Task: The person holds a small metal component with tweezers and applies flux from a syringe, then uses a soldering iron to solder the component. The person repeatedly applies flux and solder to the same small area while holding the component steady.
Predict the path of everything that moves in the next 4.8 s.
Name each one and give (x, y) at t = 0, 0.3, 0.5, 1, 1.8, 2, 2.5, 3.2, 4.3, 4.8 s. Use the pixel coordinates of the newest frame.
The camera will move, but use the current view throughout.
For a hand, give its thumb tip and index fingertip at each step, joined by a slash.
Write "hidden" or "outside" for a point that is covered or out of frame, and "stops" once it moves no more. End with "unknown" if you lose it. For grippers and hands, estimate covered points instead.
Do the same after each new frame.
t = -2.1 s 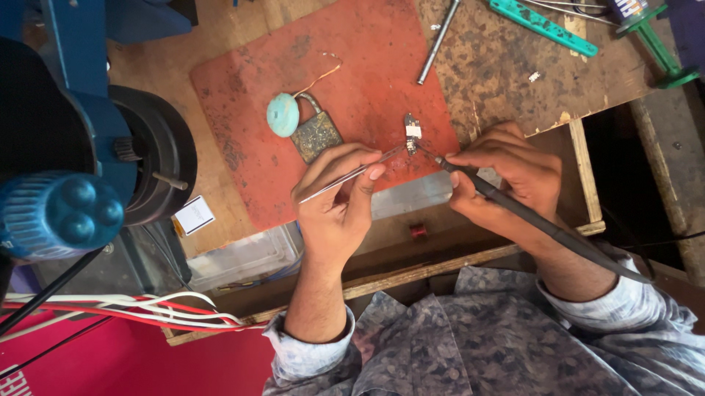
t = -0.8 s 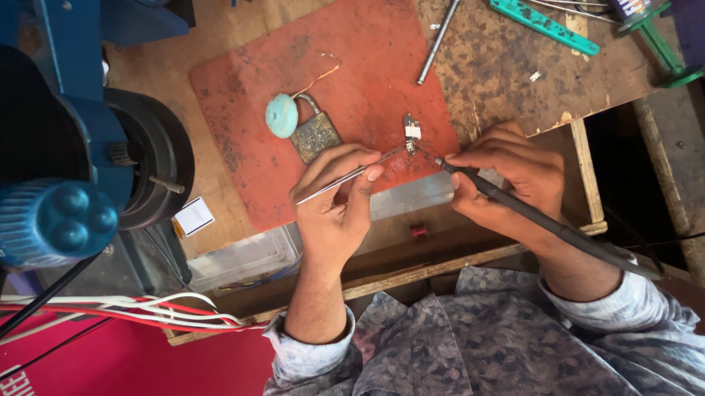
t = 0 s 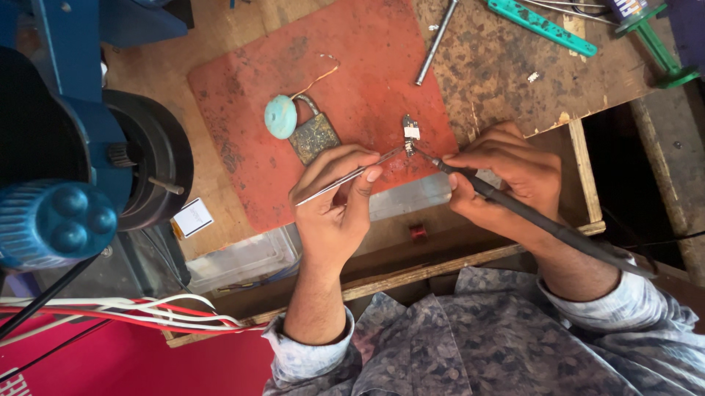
black soldering iron: (518, 208) (517, 207) (518, 207) (516, 209) (531, 222) (529, 219) (523, 222) (520, 226) stops
left hand: (375, 165)/(373, 155) (375, 165)/(374, 155) (375, 165)/(373, 155) (372, 167)/(370, 157) (366, 173)/(364, 163) (366, 176)/(361, 165) (366, 173)/(363, 162) (369, 175)/(367, 161) stops
right hand: (449, 176)/(452, 160) (447, 176)/(453, 159) (447, 175)/(453, 158) (448, 176)/(453, 160) (456, 180)/(459, 168) (455, 179)/(458, 169) (449, 183)/(454, 172) (446, 184)/(452, 173) stops

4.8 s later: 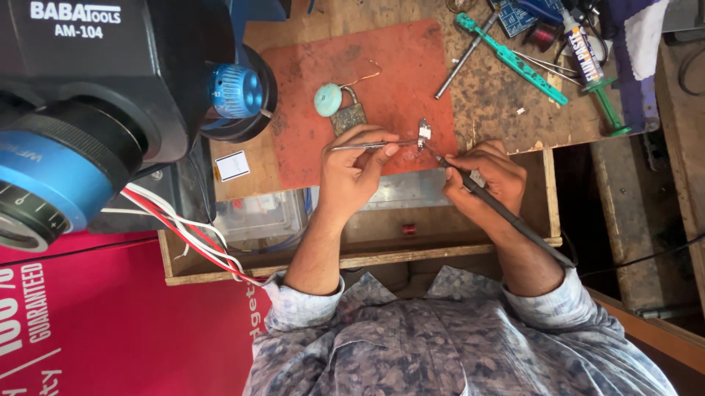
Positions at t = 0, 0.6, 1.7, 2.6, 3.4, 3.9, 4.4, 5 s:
right hand: (448, 169)/(453, 160) (448, 169)/(452, 160) (449, 169)/(454, 158) (448, 167)/(454, 157) (445, 162)/(451, 151) (442, 160)/(447, 147) (442, 160)/(446, 148) (446, 165)/(450, 153)

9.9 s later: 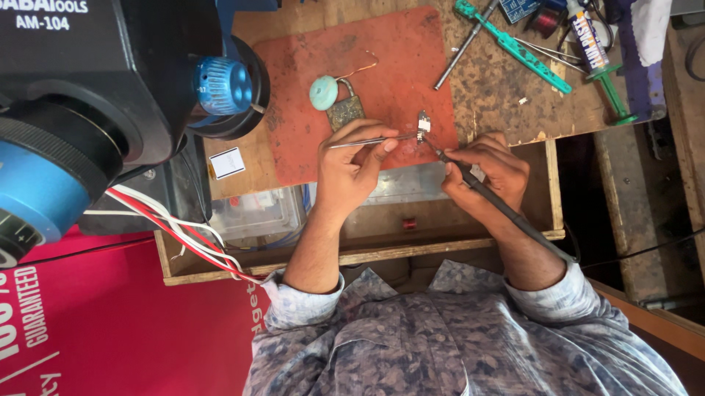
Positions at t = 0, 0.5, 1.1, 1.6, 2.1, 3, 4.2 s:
metal tweezers: (371, 141) (371, 141) (371, 141) (371, 141) (370, 142) (367, 143) (372, 84)
left hand: (393, 141)/(393, 133) (392, 140)/(393, 132) (392, 141)/(393, 133) (393, 141)/(393, 133) (392, 141)/(393, 133) (388, 142)/(388, 134) (432, 67)/(434, 61)
right hand: (441, 157)/(444, 144) (444, 160)/(447, 147) (439, 156)/(444, 140) (440, 156)/(446, 144) (441, 154)/(448, 141) (443, 162)/(449, 151) outside

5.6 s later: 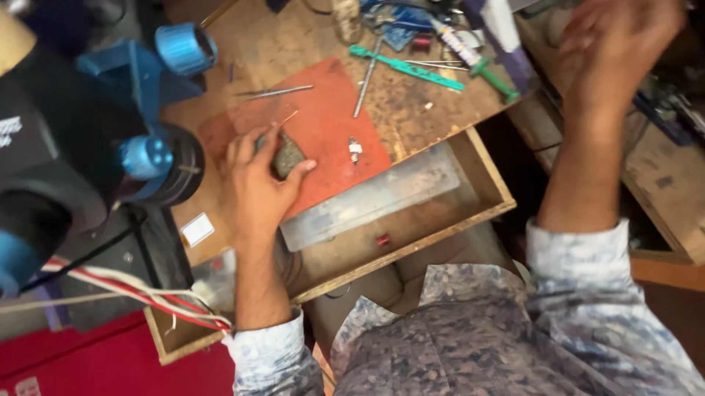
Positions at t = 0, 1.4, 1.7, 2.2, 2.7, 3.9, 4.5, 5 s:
worn padlock: (289, 157) (245, 151) stops
light teal solder wick spool: (262, 142) (226, 143) stops
grimy plastic squeeze bottle: (347, 20) (374, 61) (418, 144) (404, 155) (401, 157) (390, 160) (348, 47) (275, 43)
left hand: (309, 161)/(276, 127) (317, 158)/(312, 144) (319, 167)/(318, 151) (319, 178)/(324, 157) (327, 170)/(323, 154) (319, 179)/(326, 157) (347, 144)/(338, 129) (328, 143)/(330, 126)
right hand: (571, 5)/(557, 20) (376, 97)/(369, 57) (393, 155)/(396, 123) (383, 167)/(385, 138) (388, 168)/(391, 138) (387, 169)/(392, 140) (351, 65)/(363, 23) (345, 43)/(348, 25)

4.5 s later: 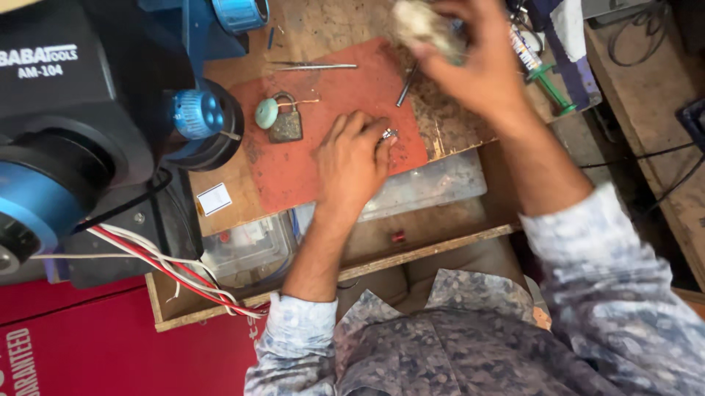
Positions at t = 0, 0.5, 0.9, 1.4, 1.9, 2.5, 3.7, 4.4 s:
small circuit board with metal connector: (388, 134) (384, 131) (380, 133) (378, 141) (378, 145) (381, 145) (384, 130) (368, 135)
grimy plastic squeeze bottle: (427, 31) (348, 14) (348, 14) (348, 14) (348, 14) (348, 14) (348, 14) hidden
teal toothbrush: (452, 64) (453, 59) (453, 55) (432, 121) (405, 177) (409, 184) (450, 168) (390, 166)
left hand: (395, 136)/(389, 118) (377, 132)/(383, 115) (389, 150)/(387, 131) (394, 146)/(379, 122) (368, 172)/(375, 143) (379, 169)/(379, 145) (373, 133)/(370, 128) (356, 146)/(359, 135)
right hand: (415, 51)/(440, 6) (410, 26)/(417, 6) (452, 66)/(459, 55) (446, 141)/(436, 109) (412, 205)/(404, 158) (404, 214)/(407, 160) (455, 190)/(448, 153) (399, 206)/(393, 151)

